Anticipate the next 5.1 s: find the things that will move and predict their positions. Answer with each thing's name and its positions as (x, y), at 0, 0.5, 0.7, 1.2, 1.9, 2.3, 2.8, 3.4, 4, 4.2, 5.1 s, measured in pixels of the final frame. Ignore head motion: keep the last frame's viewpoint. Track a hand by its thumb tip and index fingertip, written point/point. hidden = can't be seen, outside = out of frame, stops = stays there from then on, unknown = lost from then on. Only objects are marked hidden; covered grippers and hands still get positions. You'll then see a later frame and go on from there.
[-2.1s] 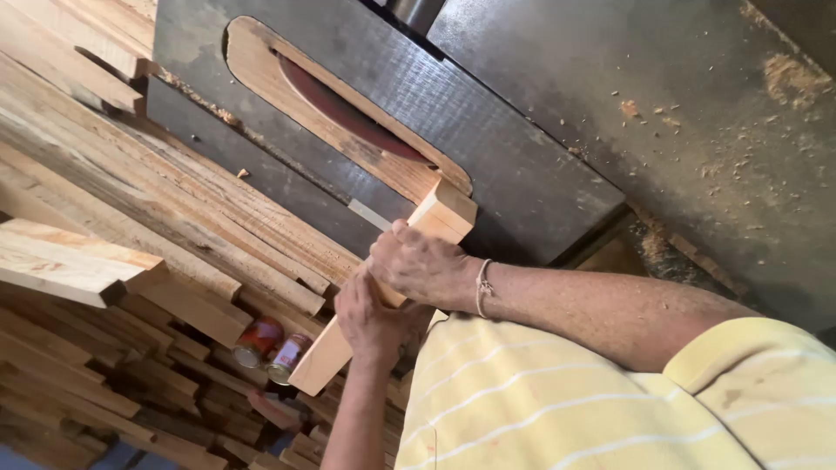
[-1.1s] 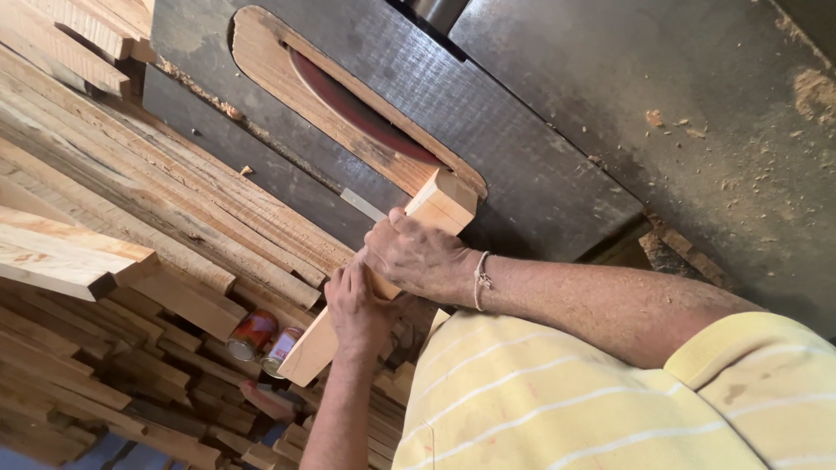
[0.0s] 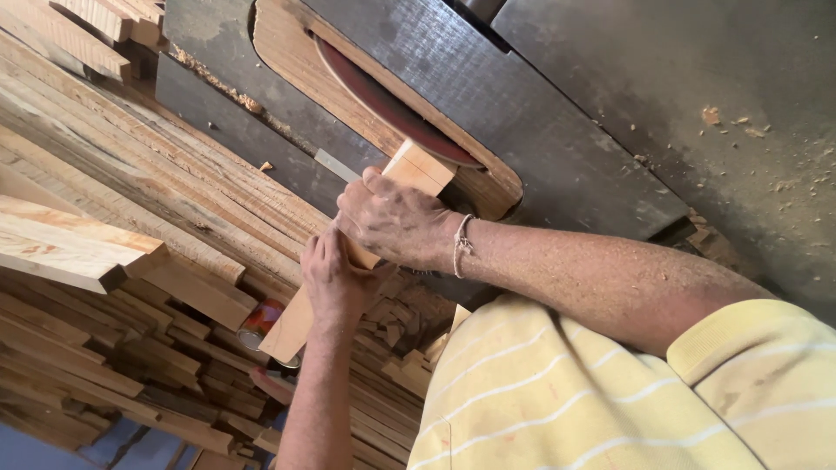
pale squared wooden beam: (358, 252) (359, 255) (414, 287) (416, 287) (408, 283) (400, 278) (385, 267) (364, 252) (353, 247) (349, 244) (323, 226)
black miter gauge with metal bar: (338, 167) (341, 165) (399, 214) (396, 214) (387, 210) (379, 203) (363, 190) (342, 173) (330, 162) (326, 159) (298, 138)
left hand: (394, 266)/(341, 216) (402, 267)/(347, 218) (449, 302)/(403, 257) (443, 309)/(403, 255) (431, 308)/(391, 252) (423, 305)/(384, 246) (408, 288)/(367, 234) (390, 274)/(344, 220) (380, 270)/(332, 215) (381, 267)/(327, 209) (358, 247)/(302, 189)
right hand: (366, 228)/(363, 210) (374, 226)/(379, 211) (433, 270)/(428, 253) (435, 273)/(419, 250) (422, 270)/(411, 249) (415, 263)/(401, 240) (395, 250)/(385, 229) (372, 232)/(361, 211) (359, 225)/(351, 203) (356, 221)/(349, 200) (329, 198)/(330, 182)

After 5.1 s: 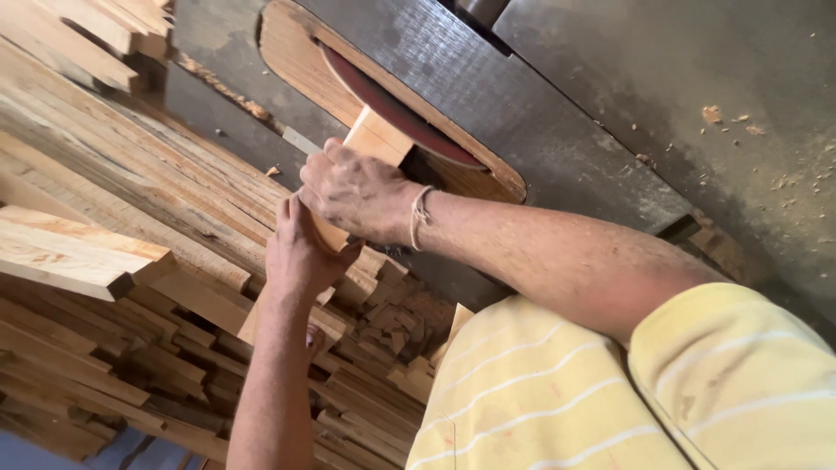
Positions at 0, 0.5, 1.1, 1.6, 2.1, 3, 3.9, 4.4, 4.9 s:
pale squared wooden beam: (327, 228) (408, 307) outside outside outside (596, 399) hidden hidden hidden
black miter gauge with metal bar: (302, 142) (475, 305) (526, 319) stops
left hand: (361, 249)/(306, 192) (438, 320)/(403, 257) outside/(485, 443) outside outside (583, 409)/(589, 391) (564, 358)/(564, 356) (393, 373)/(393, 366) (149, 334)/(162, 311)
right hand: (332, 200)/(333, 185) (446, 287)/(424, 266) outside outside outside (549, 372)/(535, 362) (507, 383)/(494, 373) (391, 342)/(386, 324) (265, 268)/(276, 249)

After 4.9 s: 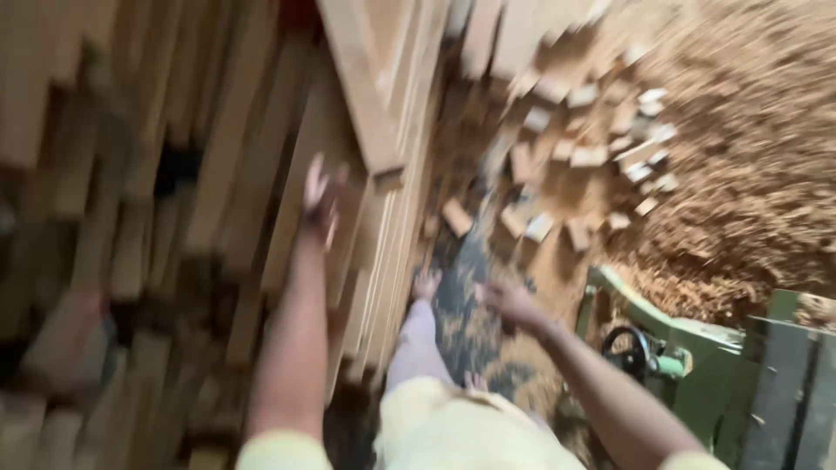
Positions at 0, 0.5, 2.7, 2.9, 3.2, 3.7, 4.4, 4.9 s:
pale squared wooden beam: (359, 85) (365, 83) outside outside outside outside outside outside
pale squared wooden beam: (387, 180) (392, 192) hidden outside outside outside outside outside
left hand: (333, 179)/(320, 160) (390, 143)/(393, 166) outside outside outside outside outside outside
right hand: (478, 296)/(479, 287) (413, 163)/(391, 178) unknown

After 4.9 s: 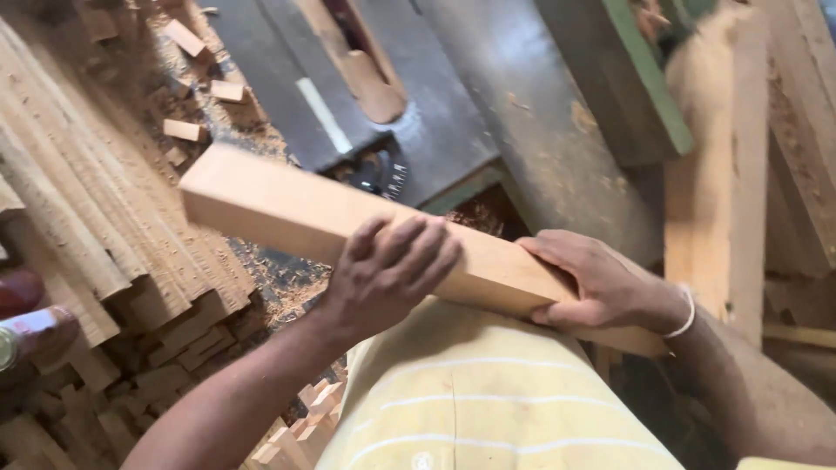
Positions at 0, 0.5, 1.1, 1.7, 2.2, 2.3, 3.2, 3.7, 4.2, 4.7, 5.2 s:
pale squared wooden beam: (418, 255) (215, 188) (240, 184) (253, 164) (261, 162) (262, 162) (265, 153) (262, 151) (262, 152) (261, 142) (250, 151)
black miter gauge with metal bar: (366, 170) (366, 170) (348, 193) (335, 126) (335, 129) (334, 128) (329, 123) (329, 122) (330, 123) (326, 115) (358, 177)
left hand: (431, 263)/(451, 238) (234, 222)/(190, 178) (281, 210)/(243, 162) (317, 180)/(282, 140) (333, 180)/(296, 140) (331, 181)/(297, 138) (328, 171)/(295, 130) (328, 172)/(295, 128) (329, 177)/(295, 130) (325, 162)/(292, 118) (319, 158)/(289, 118)
right hand: (537, 315)/(519, 242) (270, 170)/(230, 128) (316, 177)/(284, 119) (326, 149)/(307, 112) (326, 153)/(315, 113) (330, 152)/(315, 112) (330, 147)/(313, 104) (324, 145)/(314, 102) (328, 145)/(313, 103) (323, 138)/(311, 95) (324, 140)/(305, 87)

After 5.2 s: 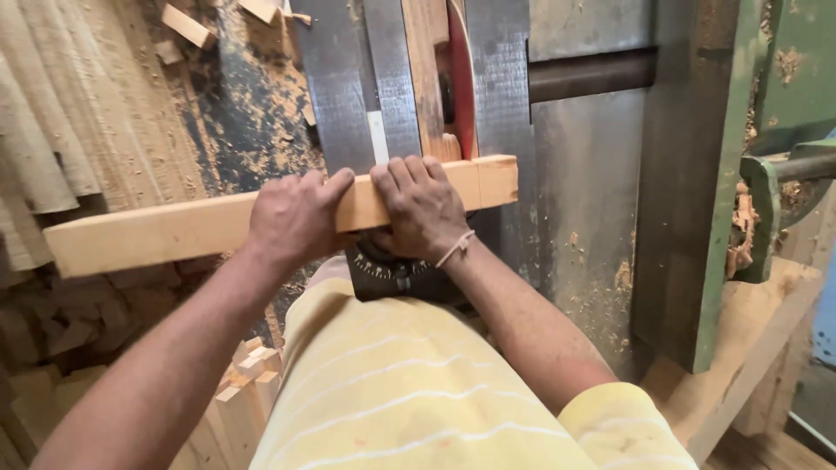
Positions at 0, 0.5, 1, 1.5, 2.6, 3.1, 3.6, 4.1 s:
pale squared wooden beam: (287, 213) (297, 197) (286, 184) (286, 174) (283, 134) (290, 197) (345, 234) (342, 215)
black miter gauge with metal bar: (389, 258) (392, 243) (390, 232) (387, 224) (382, 190) (386, 238) (396, 286) (383, 269)
left hand: (359, 236)/(341, 179) (354, 227)/(335, 160) (351, 211)/(330, 144) (350, 207)/(327, 137) (343, 177)/(322, 102) (352, 217)/(337, 149) (362, 269)/(353, 205) (350, 255)/(344, 184)
right hand: (375, 232)/(378, 174) (371, 220)/(378, 160) (367, 203)/(375, 143) (363, 196)/(372, 131) (359, 162)/(368, 94) (360, 213)/(375, 153) (391, 232)/(389, 207) (390, 205)/(391, 189)

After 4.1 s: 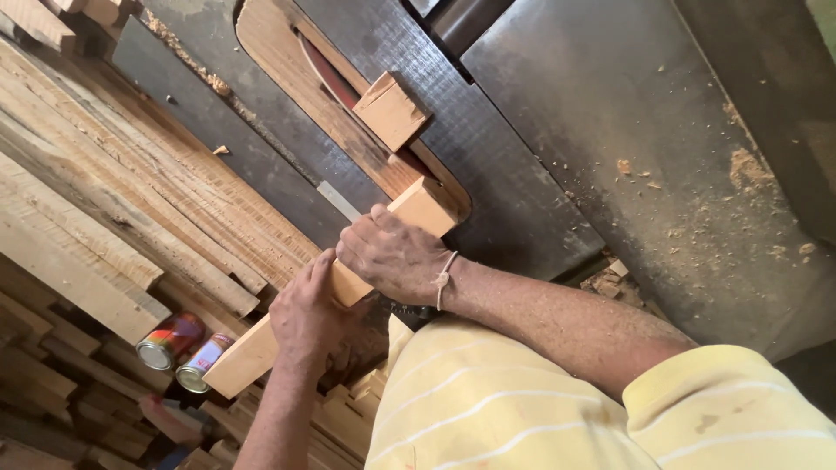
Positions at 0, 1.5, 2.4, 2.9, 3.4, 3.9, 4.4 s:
pale squared wooden beam: (333, 287) (280, 236) (363, 314) (366, 323) (358, 325) (354, 319) (356, 293)
black miter gauge with metal bar: (398, 311) (351, 256) (419, 331) (437, 337) (428, 349) (371, 235) (358, 218)
left hand: (374, 303)/(332, 249) (322, 257)/(269, 198) (389, 322)/(344, 277) (382, 338)/(336, 304) (355, 335)/(359, 298) (411, 322)/(360, 281) (391, 310)/(348, 267)
right hand: (361, 261)/(356, 244) (303, 206)/(294, 190) (384, 286)/(384, 281) (395, 296)/(387, 286) (388, 310)/(367, 288) (392, 299)/(371, 271) (380, 279)/(369, 251)

